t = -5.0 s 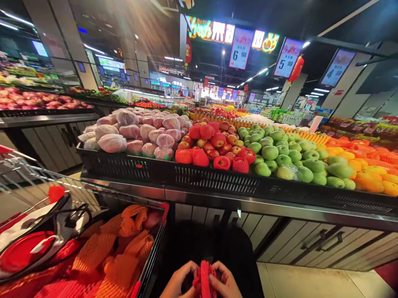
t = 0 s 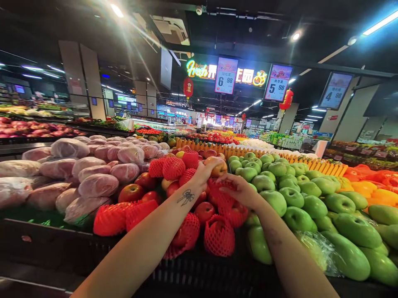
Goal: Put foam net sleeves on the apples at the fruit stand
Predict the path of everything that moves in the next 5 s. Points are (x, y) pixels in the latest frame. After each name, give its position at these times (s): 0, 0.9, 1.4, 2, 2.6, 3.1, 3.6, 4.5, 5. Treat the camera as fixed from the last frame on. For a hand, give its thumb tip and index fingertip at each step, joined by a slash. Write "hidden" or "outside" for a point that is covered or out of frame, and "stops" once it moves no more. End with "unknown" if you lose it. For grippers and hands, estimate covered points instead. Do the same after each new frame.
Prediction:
red foam net sleeve: (221, 194) (239, 183) (229, 173) (227, 180) (227, 180) (226, 180) (236, 172) (238, 171) (231, 173)
red-yellow apple: (218, 169) (238, 188) (229, 175) (227, 181) (227, 182) (227, 180) (236, 172) (238, 172) (231, 173)
left hand: (222, 158)/(217, 159) (237, 170)/(237, 178) (221, 157)/(228, 170) (228, 162)/(219, 172) (228, 159)/(220, 167) (223, 157)/(219, 163) (228, 166)/(218, 164) (227, 172)/(222, 166) (228, 186)/(235, 161)
right hand: (219, 188)/(217, 185) (238, 166)/(240, 171) (236, 166)/(231, 165) (226, 172)/(226, 169) (230, 168)/(227, 167) (235, 165)/(226, 167) (241, 168)/(236, 165) (249, 165)/(240, 163) (241, 166)/(238, 165)

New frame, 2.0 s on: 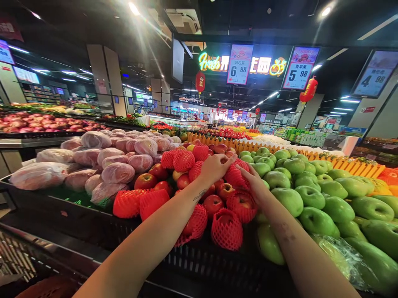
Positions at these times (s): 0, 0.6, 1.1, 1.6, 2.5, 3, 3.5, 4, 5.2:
red foam net sleeve: (237, 174) (237, 174) (236, 174) (246, 166) (249, 165) (241, 166) (242, 173) (244, 171) (227, 160)
red-yellow apple: (237, 175) (237, 176) (236, 175) (246, 167) (249, 166) (241, 167) (242, 174) (244, 171) (227, 160)
left hand: (238, 156)/(229, 166) (238, 152)/(230, 161) (234, 150)/(228, 156) (238, 160)/(228, 157) (237, 166)/(232, 159) (238, 181)/(246, 155) (245, 194)/(246, 154) (249, 192)/(251, 157) (220, 147)/(230, 155)
right hand: (236, 166)/(236, 162) (240, 161)/(237, 161) (246, 159)/(236, 161) (252, 162)/(247, 159) (262, 159)/(252, 157) (252, 160)/(249, 159) (249, 160)/(254, 166) (255, 157)/(256, 159) (238, 167)/(243, 163)

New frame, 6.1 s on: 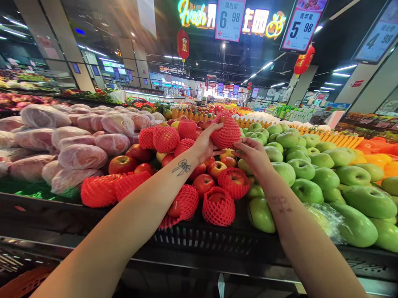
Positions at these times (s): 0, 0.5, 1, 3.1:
red foam net sleeve: (226, 132) (227, 131) (234, 140) (219, 141)
red-yellow apple: (225, 132) (225, 128) (234, 140) (219, 141)
left hand: (223, 123)/(228, 131) (227, 123)/(227, 127) (238, 144)/(230, 132) (213, 132)/(224, 137)
right hand: (232, 142)/(238, 144) (239, 135)/(245, 138) (233, 136)/(237, 135) (238, 134)/(237, 128)

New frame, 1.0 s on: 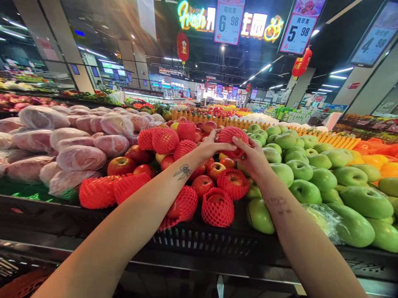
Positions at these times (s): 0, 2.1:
red foam net sleeve: (233, 142) (218, 142)
red-yellow apple: (233, 142) (218, 142)
left hand: (237, 145)/(229, 133) (212, 133)/(223, 138)

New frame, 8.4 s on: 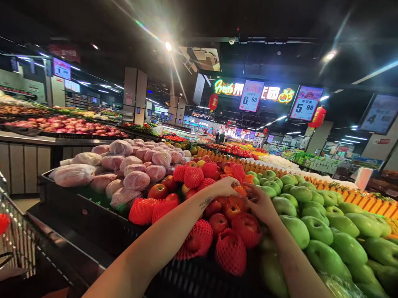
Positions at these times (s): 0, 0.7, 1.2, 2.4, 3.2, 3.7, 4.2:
orange foam net sleeve: (243, 187) (247, 189) (245, 189) (248, 193) (257, 188) (246, 196) (250, 198)
small red apple: hidden hidden hidden hidden (235, 200) (243, 192) (247, 194)
left hand: (244, 198)/(241, 193) (245, 192)/(243, 193) (245, 187)/(240, 185) (240, 186)/(243, 181) (232, 210)/(239, 195) (241, 174)/(248, 181) (241, 180)/(250, 184)
right hand: (242, 197)/(242, 185) (251, 192)/(256, 191) (241, 194)/(251, 185) (247, 188)/(250, 180) (262, 180)/(265, 176) (250, 188)/(249, 180) (249, 190)/(249, 181)

